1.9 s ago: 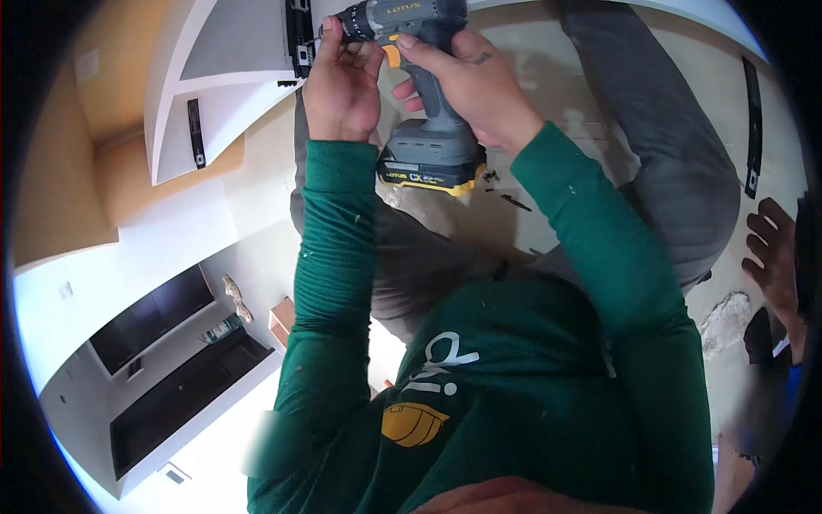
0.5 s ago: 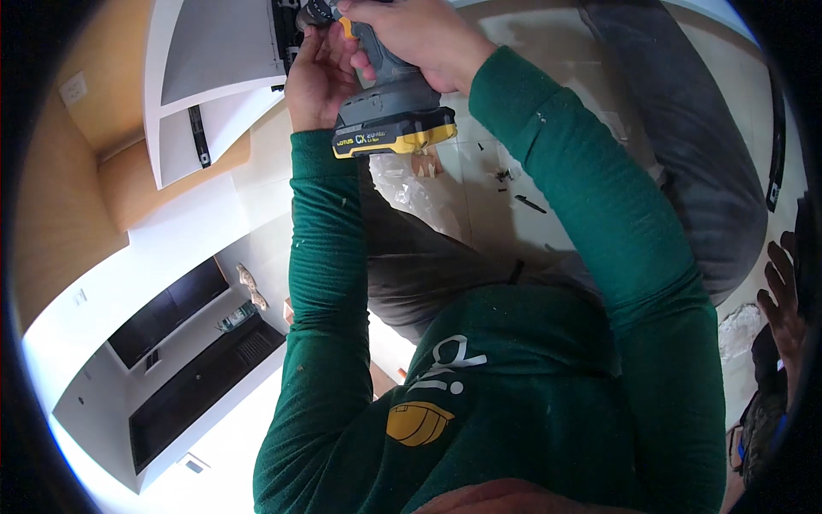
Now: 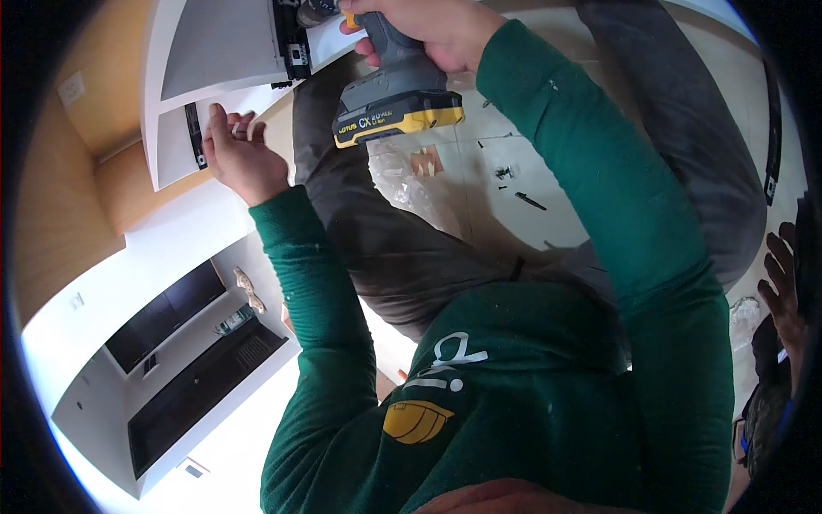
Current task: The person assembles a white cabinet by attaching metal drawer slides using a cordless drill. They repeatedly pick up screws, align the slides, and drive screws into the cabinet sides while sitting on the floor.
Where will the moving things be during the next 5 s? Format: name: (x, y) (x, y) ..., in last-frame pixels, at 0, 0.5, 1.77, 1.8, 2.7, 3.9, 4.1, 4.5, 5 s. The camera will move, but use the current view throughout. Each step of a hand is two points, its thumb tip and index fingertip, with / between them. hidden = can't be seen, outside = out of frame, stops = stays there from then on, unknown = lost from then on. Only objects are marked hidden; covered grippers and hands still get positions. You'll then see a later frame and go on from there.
gray and yellow cordless drill: (392, 58) (394, 53) (385, 57) (387, 55) (387, 59) (395, 50) (400, 48) (484, 135) (484, 210)
left hand: (216, 109)/(222, 106) (192, 63)/(188, 60) (196, 67)/(190, 57) (196, 66)/(190, 56) (191, 67)/(190, 58) (311, 30)/(336, 20) (312, 34)/(334, 21) (347, 57)/(388, 59) (353, 123)/(393, 145)
right hand: (340, 4)/(350, 25) outside/(341, 4) outside/(336, 7) outside/(336, 6) outside/(339, 14) outside/(341, 10) outside/(343, 11) (458, 154)/(460, 127) (480, 238)/(486, 148)

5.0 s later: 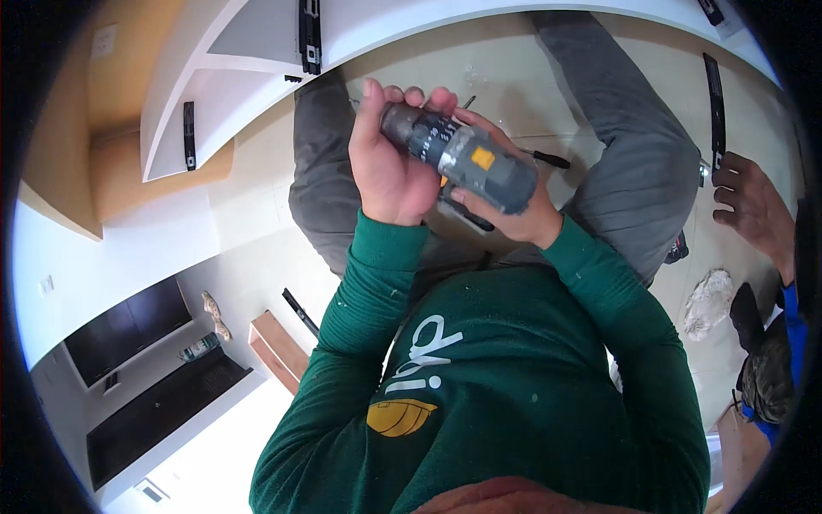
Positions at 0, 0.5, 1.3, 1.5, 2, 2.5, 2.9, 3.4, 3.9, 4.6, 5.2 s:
gray and yellow cordless drill: (462, 161) (470, 191) (480, 187) (507, 177) (534, 162) (533, 177) (556, 171) (529, 176) (514, 178) (506, 183) (491, 200)
thin twist drill bit: (355, 102) (383, 126) hidden hidden hidden hidden (451, 130) stops
metal screwdriver bit: (469, 102) (469, 102) (469, 102) (469, 102) (463, 104) (350, 122) (322, 163) (302, 164) (343, 139) (377, 125) (414, 113)
left hand: (370, 84)/(397, 103) (393, 111)/(418, 132) (404, 125)/(430, 128) (416, 115)/(434, 131) (473, 108)/(459, 101) (389, 84)/(423, 84) (406, 86)/(478, 95) (393, 96)/(436, 101) (411, 96)/(467, 89) (397, 104)/(438, 106) (419, 109)/(450, 124)
right hand: (458, 194)/(464, 116) (465, 207)/(467, 139) (476, 216)/(474, 154) (488, 205)/(500, 141) (526, 172)/(527, 137) (556, 191)/(521, 159) (575, 206)/(528, 169) (508, 214)/(513, 146) (512, 220)/(512, 150) (480, 221)/(492, 152) (484, 216)/(490, 150)

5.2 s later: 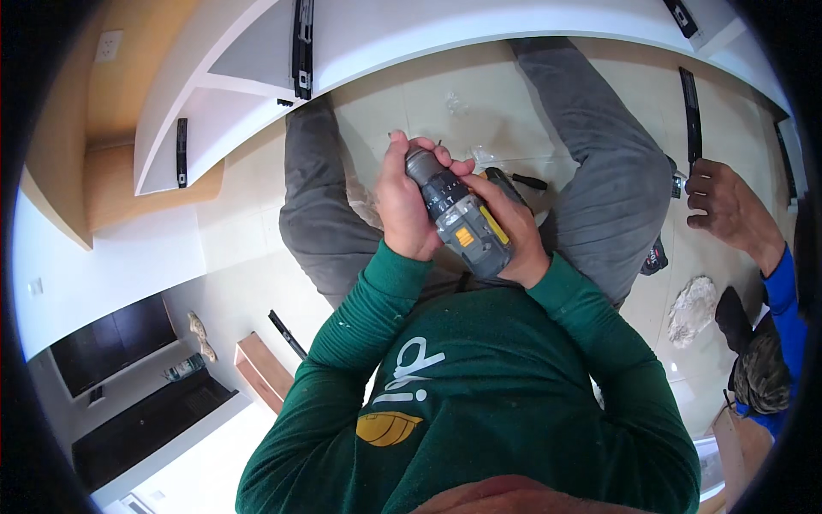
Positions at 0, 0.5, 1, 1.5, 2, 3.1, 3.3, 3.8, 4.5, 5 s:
gray and yellow cordless drill: (467, 218) (423, 183) (383, 93) (369, 95) (367, 100) (370, 97) (371, 98) (368, 101) (375, 97) (378, 99)
metal screwdriver bit: (392, 136) (363, 76) (342, 36) hidden hidden hidden hidden hidden hidden hidden
left hand: (401, 134)/(429, 148) (362, 124)/(379, 131) (303, 93)/(296, 111) (304, 93)/(297, 109) (301, 99)/(298, 110) (290, 111)/(302, 132) (301, 108)/(307, 126) (308, 100)/(306, 116) (305, 94)/(288, 94) (293, 70)/(299, 56)
right hand: (462, 235)/(466, 171) (422, 209)/(416, 148) (350, 56)/(353, 70) (347, 44)/(347, 65) (343, 50)/(344, 71) (348, 50)/(347, 61) (342, 55)/(341, 63) (340, 56)/(341, 64) (344, 55)/(346, 63) (346, 59)/(347, 67)

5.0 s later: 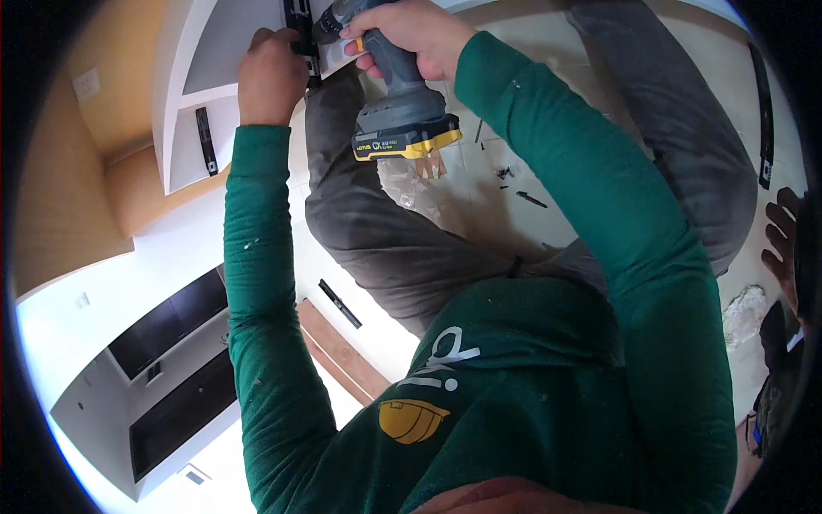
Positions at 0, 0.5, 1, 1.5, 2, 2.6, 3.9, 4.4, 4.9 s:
gray and yellow cordless drill: (398, 75) (438, 72) (450, 73) (478, 98) (477, 142) (481, 146) (445, 92) (413, 93) (388, 87)
metal screwdriver bit: hidden (337, 22) (339, 31) (331, 33) (344, 98) (347, 119) hidden (319, 31) hidden
left hand: (292, 53)/(296, 36) (304, 46)/(299, 40) (305, 28)/(299, 23) (332, 93)/(337, 84) (327, 108)/(341, 102) (330, 119)/(341, 113) (315, 80)/(313, 100) (311, 80)/(310, 94) (320, 70)/(332, 61)
right hand: (348, 33)/(350, 43) (396, 20)/(397, 33) (400, 22)/(396, 34) (493, 12)/(442, 41) (497, 95)/(461, 99) (478, 101)/(458, 109) (451, 9)/(421, 37) (403, 16)/(392, 39) (367, 15)/(368, 48)

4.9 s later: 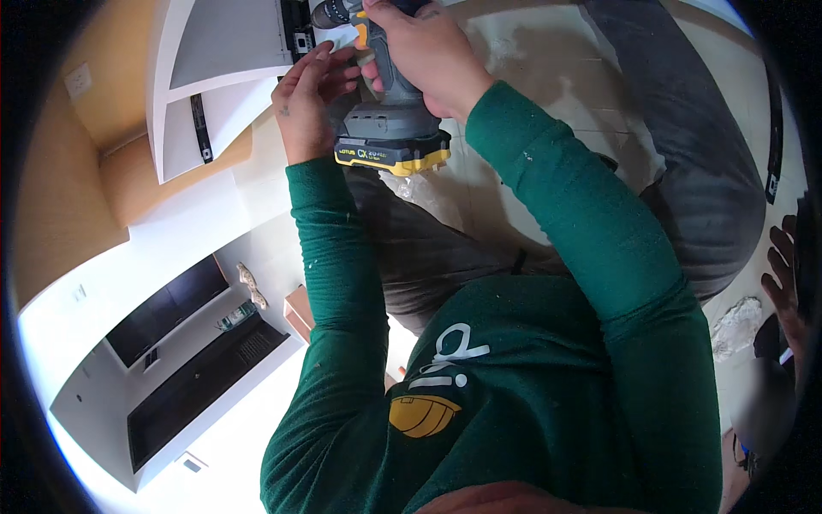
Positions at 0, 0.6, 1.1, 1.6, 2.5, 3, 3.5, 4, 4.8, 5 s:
gray and yellow cordless drill: (390, 77) (387, 81) (383, 84) (377, 73) (387, 62) (391, 65) (390, 65) (390, 64) (396, 58) (397, 27)
left hand: (319, 56)/(332, 46) (320, 52)/(339, 33) (314, 48)/(337, 34) (316, 42)/(340, 29) (328, 40)/(346, 21) (328, 40)/(345, 22) (326, 41)/(345, 21) (325, 40)/(347, 20) (322, 57)/(338, 47) (303, 62)/(311, 78)
right hand: (370, 0)/(371, 35) (363, 4)/(364, 40) (358, 8)/(361, 43) outside/(352, 33) outside/(357, 15) outside/(353, 19) outside/(353, 22) outside/(351, 25) (341, 4)/(352, 20) (356, 1)/(368, 8)

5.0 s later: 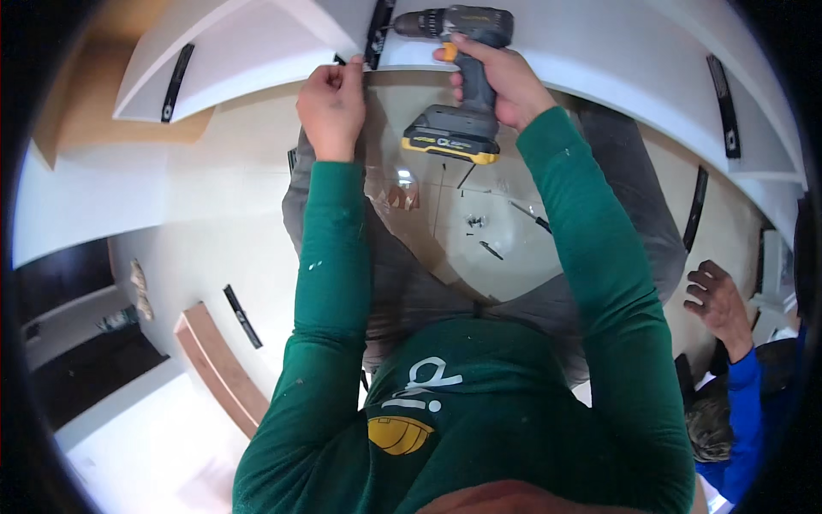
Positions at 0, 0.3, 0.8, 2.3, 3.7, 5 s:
gray and yellow cordless drill: (465, 75) (472, 71) (492, 85) (542, 154) (549, 150) (538, 161)
metal screwdriver bit: (387, 26) (388, 27) (409, 27) hidden hidden hidden
left hand: (365, 58)/(353, 77) (377, 59)/(369, 69) (371, 60)/(357, 62) outside (391, 85)/(388, 84) (481, 55)/(504, 88)
right hand: (455, 39)/(447, 47) (461, 43)/(456, 50) (474, 76)/(470, 60) (528, 170)/(541, 116) (541, 171)/(547, 127) (549, 193)/(558, 137)

